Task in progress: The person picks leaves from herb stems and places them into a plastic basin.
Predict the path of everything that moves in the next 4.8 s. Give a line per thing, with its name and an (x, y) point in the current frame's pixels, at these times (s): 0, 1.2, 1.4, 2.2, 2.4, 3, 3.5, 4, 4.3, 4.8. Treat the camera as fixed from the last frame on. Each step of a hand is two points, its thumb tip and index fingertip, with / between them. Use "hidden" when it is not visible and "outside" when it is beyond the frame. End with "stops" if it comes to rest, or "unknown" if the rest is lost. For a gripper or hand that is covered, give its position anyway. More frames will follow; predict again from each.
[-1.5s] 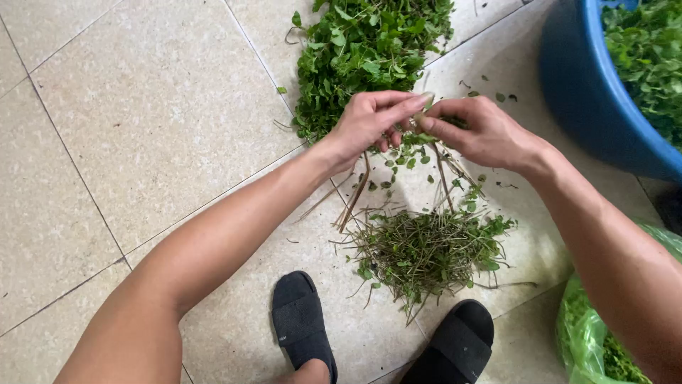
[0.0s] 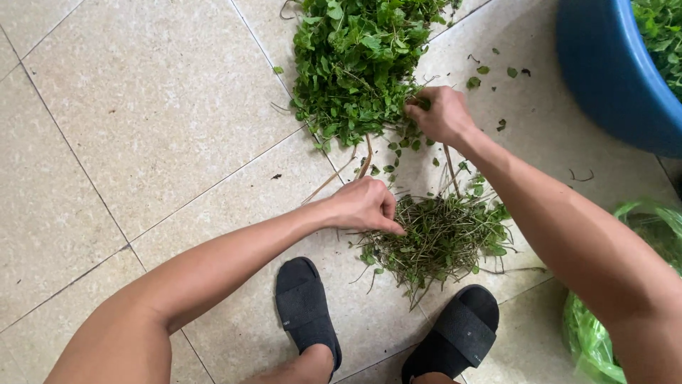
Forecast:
leafy herb sprig: (413, 105) (404, 83) (410, 81) hidden hidden hidden hidden hidden hidden hidden
leafy herb sprig: hidden hidden hidden hidden hidden (440, 61) (416, 110) (409, 126) hidden hidden
left hand: (396, 232)/(379, 224) (393, 67)/(391, 67) (398, 70)/(393, 67) (399, 155)/(406, 137) (393, 132)/(395, 94) (424, 97)/(415, 67) (406, 117)/(408, 114) (397, 133)/(393, 131) (399, 237)/(393, 230) (366, 153)/(367, 161)
right hand: (407, 108)/(410, 106) (407, 81)/(394, 93) (410, 81)/(401, 91) outside/(564, 3) (433, 85)/(425, 77) (453, 69)/(441, 72) (422, 120)/(412, 95) (422, 127)/(426, 133) (430, 121)/(418, 116) (409, 116)/(413, 123)

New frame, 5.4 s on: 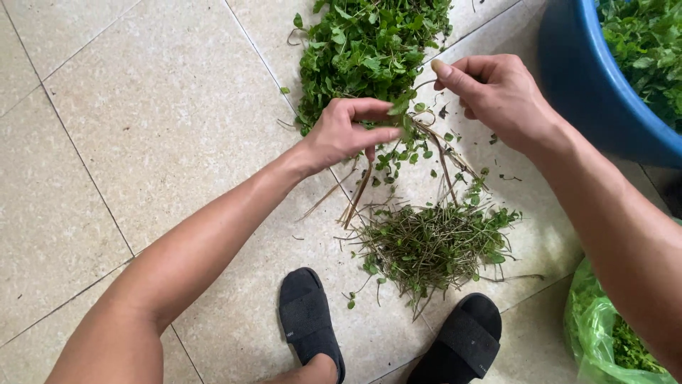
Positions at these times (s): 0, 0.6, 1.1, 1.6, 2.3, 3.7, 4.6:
leafy herb sprig: (406, 100) (416, 117) (398, 113) (394, 123) hidden hidden hidden
leafy herb sprig: hidden hidden hidden hidden hidden (398, 125) (368, 115)
handful of picked herb leaves: hidden hidden (446, 84) (411, 109) (434, 125) (437, 120) (470, 112)
left hand: (390, 130)/(393, 104) (400, 140)/(401, 141) (380, 131)/(385, 123) (388, 93)/(393, 101) (418, 144)/(412, 151) (395, 138)/(389, 128) (363, 119)/(371, 111)
right hand: (436, 71)/(437, 93) (416, 119)/(408, 120) (436, 92)/(414, 90) (397, 116)/(393, 138) (433, 100)/(419, 112) (403, 122)/(402, 126) (437, 115)/(434, 138)

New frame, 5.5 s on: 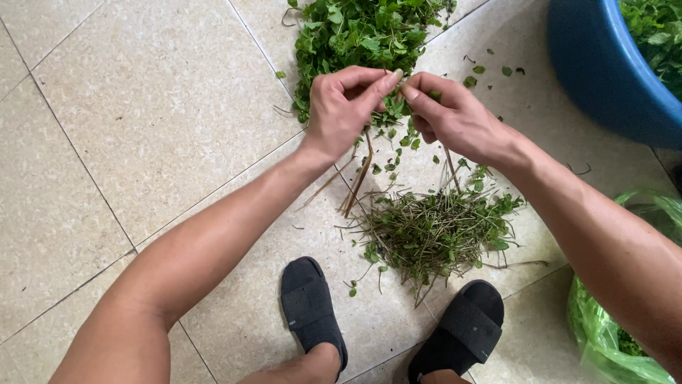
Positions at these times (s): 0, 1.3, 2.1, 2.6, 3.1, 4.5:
leafy herb sprig: hidden (381, 107) (389, 101) (407, 91) (396, 109) hidden
handful of picked herb leaves: (433, 98) (454, 98) (440, 109) (468, 99) (468, 104) (476, 97)
left hand: (390, 82)/(393, 85) (370, 89)/(368, 90) (391, 120)/(399, 101) (389, 185)/(389, 174) (390, 84)/(391, 92) (358, 97)/(364, 110)
right hand: (404, 93)/(405, 113) (425, 95)/(410, 101) (411, 119)/(410, 118) (428, 104)/(423, 113) (428, 110)/(418, 124) (447, 80)/(438, 104)

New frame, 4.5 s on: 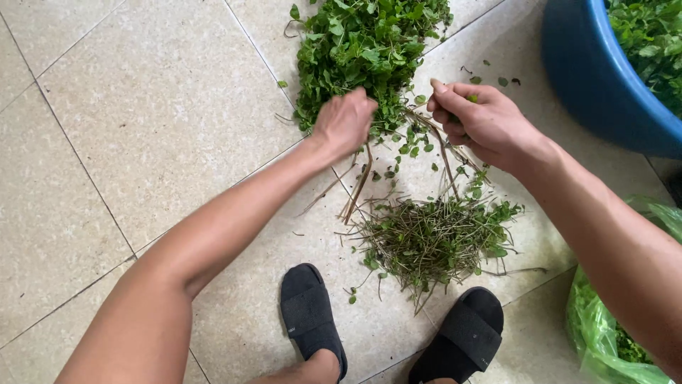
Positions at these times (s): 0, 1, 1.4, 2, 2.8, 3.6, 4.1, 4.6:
long leafy herb sprig: hidden hidden hidden (366, 98) (372, 94) (391, 104) (393, 102) (385, 93)
handful of picked herb leaves: (465, 105) (457, 110) (457, 109) (457, 109) (428, 119) (426, 98) (433, 103) (460, 80)
left hand: (353, 107)/(359, 119) (390, 140)/(389, 145) (359, 124)/(365, 129) (366, 80)/(366, 73) (351, 41)/(350, 47) (385, 74)/(380, 74) (384, 72)/(384, 73) (369, 55)/(364, 57)
right hand: (436, 89)/(429, 111) (426, 102)/(412, 120) (427, 103)/(412, 119) (427, 102)/(412, 118) (401, 122)/(397, 119) (390, 99)/(397, 90) (396, 100)/(394, 101) (423, 67)/(423, 88)

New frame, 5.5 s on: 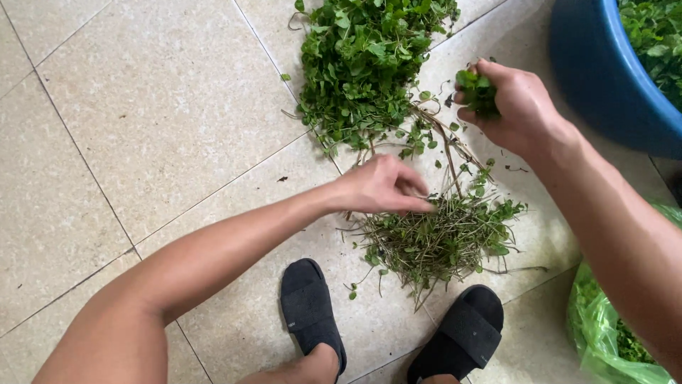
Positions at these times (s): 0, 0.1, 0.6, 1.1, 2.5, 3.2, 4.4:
leafy herb sprig: hidden hidden hidden (414, 125) (414, 88) (421, 96) hidden
handful of picked herb leaves: (477, 92) (473, 101) (456, 117) (455, 122) (445, 96) (440, 110) (435, 124)
left hand: (426, 207)/(420, 196) (400, 178)/(410, 177) (406, 156)/(408, 153) (400, 133)/(404, 139) (415, 68)/(419, 74) (407, 98)/(397, 108) (384, 94)/(385, 96)
right hand: (483, 60)/(463, 74) (477, 68)/(461, 84) (447, 93)/(438, 107) (438, 108)/(425, 120) (415, 87)/(415, 96) (434, 89)/(429, 104) (404, 127)/(399, 123)

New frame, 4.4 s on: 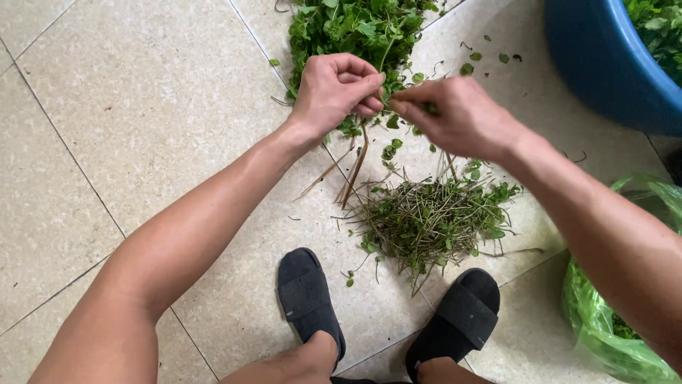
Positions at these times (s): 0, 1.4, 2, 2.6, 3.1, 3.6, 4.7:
small herb sprig: hidden (393, 145) (396, 168) hidden hidden hidden hidden
leafy herb sprig: hidden hidden hidden hidden hidden (374, 108) (383, 91)
handful of picked herb leaves: (430, 108) (432, 131) (429, 170) (440, 132) (448, 139) (432, 113) (439, 111)
left hand: (377, 76)/(378, 79) (389, 138)/(390, 136) (394, 162)/(394, 165) (373, 138)/(377, 142) (391, 116)/(392, 115) (369, 74)/(368, 75) (354, 43)/(354, 43)
right hand: (398, 111)/(393, 108) (414, 136)/(415, 135) (402, 170)/(395, 176) (426, 129)/(419, 131) (429, 137)/(422, 140) (401, 111)/(392, 117) (409, 112)/(402, 101)

